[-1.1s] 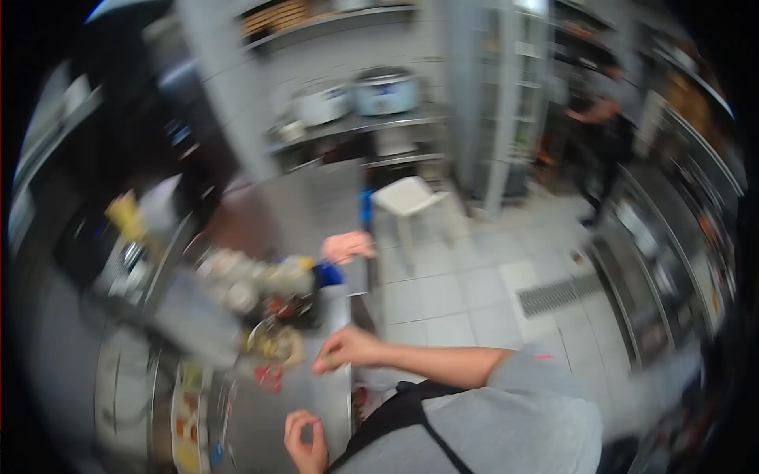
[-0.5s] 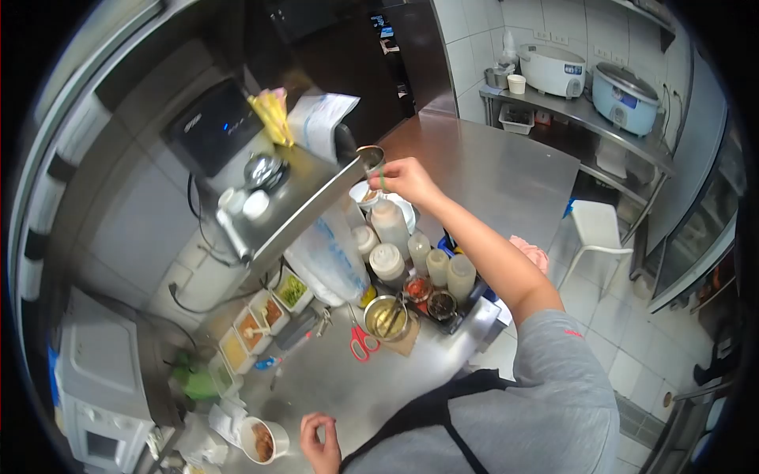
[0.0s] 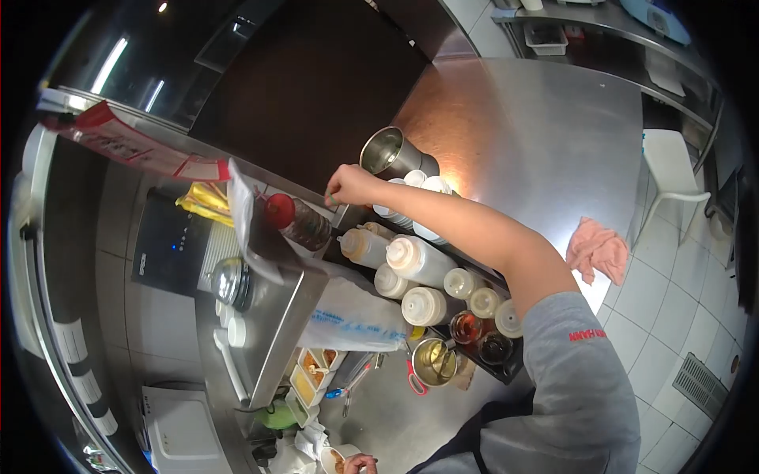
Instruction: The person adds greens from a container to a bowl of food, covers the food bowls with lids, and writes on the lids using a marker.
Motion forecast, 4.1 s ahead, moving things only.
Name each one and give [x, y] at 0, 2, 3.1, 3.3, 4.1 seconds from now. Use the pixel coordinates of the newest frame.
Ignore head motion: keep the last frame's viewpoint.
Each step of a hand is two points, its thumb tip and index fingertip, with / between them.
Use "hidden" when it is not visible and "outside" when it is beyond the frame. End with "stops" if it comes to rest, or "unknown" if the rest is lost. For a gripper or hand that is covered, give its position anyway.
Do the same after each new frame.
white paper bowl of fried chicken: [340, 460] hidden [356, 464] [363, 451] [363, 448]

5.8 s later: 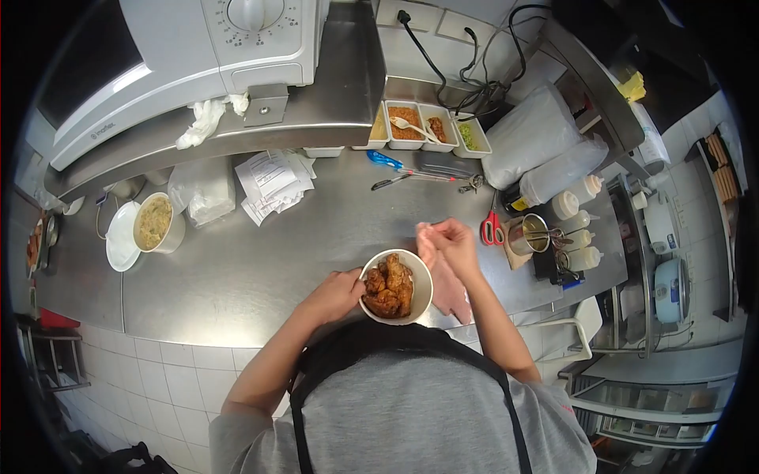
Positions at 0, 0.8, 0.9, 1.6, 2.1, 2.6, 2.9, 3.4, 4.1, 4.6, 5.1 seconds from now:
white paper bowl of fried chicken: [394, 287] [393, 284] [391, 279] [406, 235] stops
pink cloth: [445, 282] [447, 265] [445, 292] [459, 272] [458, 259] [463, 250] [460, 249] [463, 249] [462, 248] [461, 249] [499, 313]
left hand: [361, 279]/[363, 274] [371, 253]/[369, 252] [374, 248]/[372, 246] [350, 242]/[353, 235] unknown
right hand: [422, 236]/[425, 239] [417, 271]/[420, 268] [408, 256]/[411, 253] [474, 238]/[482, 237] [430, 268]/[444, 247] [435, 270]/[446, 252] [433, 268]/[446, 249] [436, 270]/[447, 252] [440, 269]/[450, 252] [438, 269]/[448, 251] [650, 251]/[625, 191]

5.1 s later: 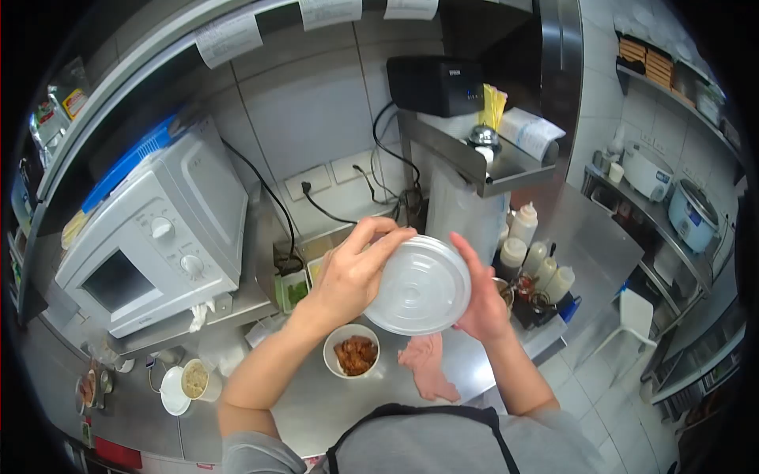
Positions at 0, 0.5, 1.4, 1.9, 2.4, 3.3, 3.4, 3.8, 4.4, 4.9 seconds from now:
clear plastic lid: [417, 284] [366, 335] hidden hidden hidden hidden hidden hidden hidden hidden
clear plastic lid: [417, 286] [393, 312] [408, 359] [414, 321] [389, 349] [393, 356] [394, 354] [397, 380] [295, 367] [298, 394]
clear plastic lid: [417, 287] [392, 314] [412, 360] [424, 321] [388, 348] [392, 356] [393, 354] [396, 380] [392, 371] [413, 356]
left hand: [381, 251]/[407, 228] [342, 278]/[346, 272] outside [416, 301]/[409, 264] [393, 330]/[391, 313] [399, 337]/[397, 311] [401, 341]/[401, 316] [378, 347]/[389, 352] [259, 361]/[271, 364] [303, 347]/[302, 341]
right hand: [485, 271]/[449, 238] [425, 294]/[408, 272] [433, 336]/[429, 318] [451, 313]/[454, 280] [410, 331]/[382, 307] [411, 339]/[394, 319] [407, 336]/[397, 321] [392, 350]/[390, 345] [400, 334]/[399, 332] [403, 323]/[406, 330]

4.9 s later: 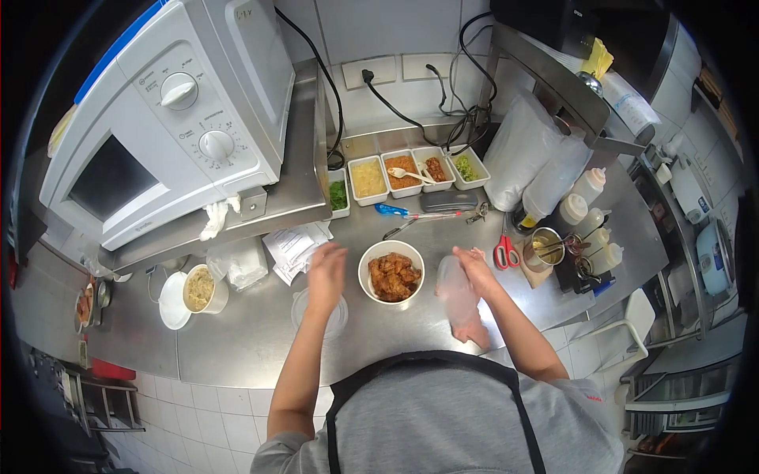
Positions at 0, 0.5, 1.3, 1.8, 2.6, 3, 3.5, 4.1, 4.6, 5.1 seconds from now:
clear plastic lid: [455, 290] [467, 322] [465, 299] stops
left hand: [340, 261]/[339, 254] [395, 236]/[395, 237] [355, 269]/[356, 271] [306, 333]/[309, 342] [192, 435]/[190, 430] [171, 415]/[149, 403] [128, 368]/[117, 358] [112, 340]/[107, 328] [108, 322]/[105, 312] [109, 319]/[106, 309]
right hand: [454, 251]/[453, 259] [457, 280]/[462, 274] [470, 262]/[474, 242] [427, 239]/[423, 220] [218, 362]/[211, 324] [72, 363]/[65, 335] unknown

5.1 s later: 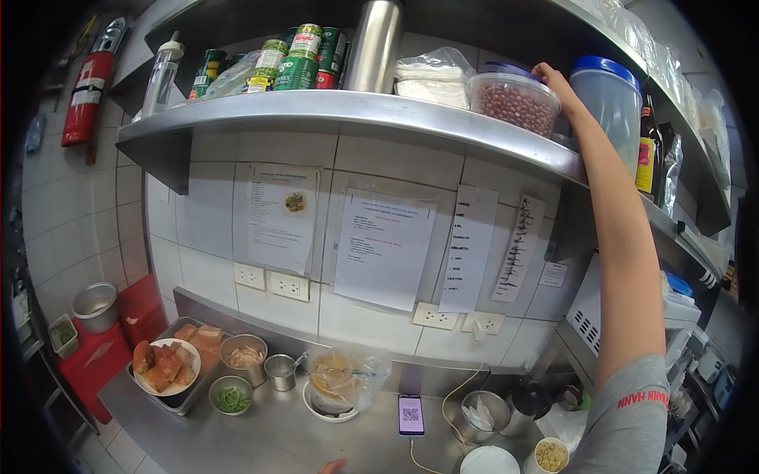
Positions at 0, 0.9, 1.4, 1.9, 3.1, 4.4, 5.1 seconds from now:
clear plastic tub of greens: [508, 76] [520, 67] [651, 252] [667, 421] outside [639, 468] [640, 467]
round purple lid: [512, 70] [529, 47] [667, 196] [705, 382] [632, 473] [650, 457] [652, 455]
left hand: outside/[342, 460] outside/[338, 467] outside outside [644, 445]/[637, 448] [656, 435]/[653, 436] [658, 431]/[656, 432]
right hand: [529, 88]/[530, 75] [547, 82]/[560, 61] [692, 101]/[704, 98] unknown

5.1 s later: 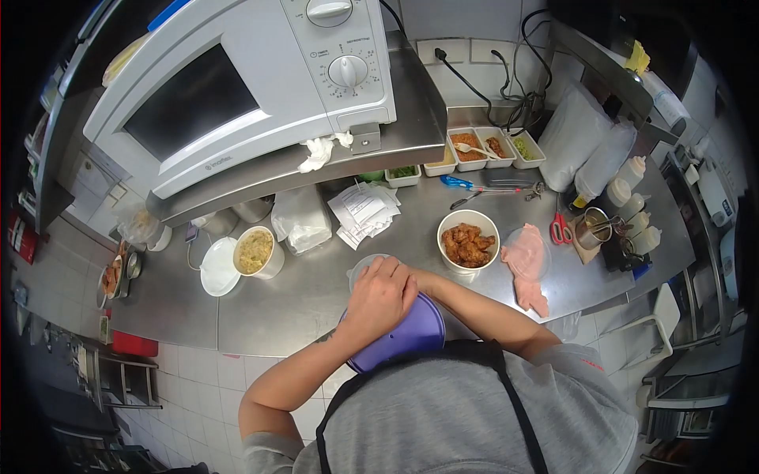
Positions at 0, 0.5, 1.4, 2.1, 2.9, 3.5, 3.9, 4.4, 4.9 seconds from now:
clear plastic tub of greens: [396, 335] [403, 304] [407, 298] stops
round purple lid: [396, 331] [391, 331] [285, 343] [282, 341] [283, 341] [283, 342] [283, 341] [293, 336] [297, 320]
pinch of dark greens: hidden hidden hidden [409, 277] [464, 239] [467, 237] [464, 246] [460, 253] [470, 239]
left hand: [412, 278]/[404, 278] [397, 286]/[388, 291] [279, 305]/[285, 316] [281, 301]/[286, 312] [283, 300]/[287, 312] [283, 300]/[288, 313] [283, 301]/[288, 313] [290, 300]/[296, 311] [290, 283]/[301, 296]
right hand: [377, 286]/[366, 282] [375, 269]/[366, 269] [403, 318]/[379, 309] [411, 292]/[401, 280] [470, 241]/[461, 229] [482, 231]/[472, 225] [473, 233]/[456, 227] [468, 261]/[455, 254] [492, 218]/[477, 206]

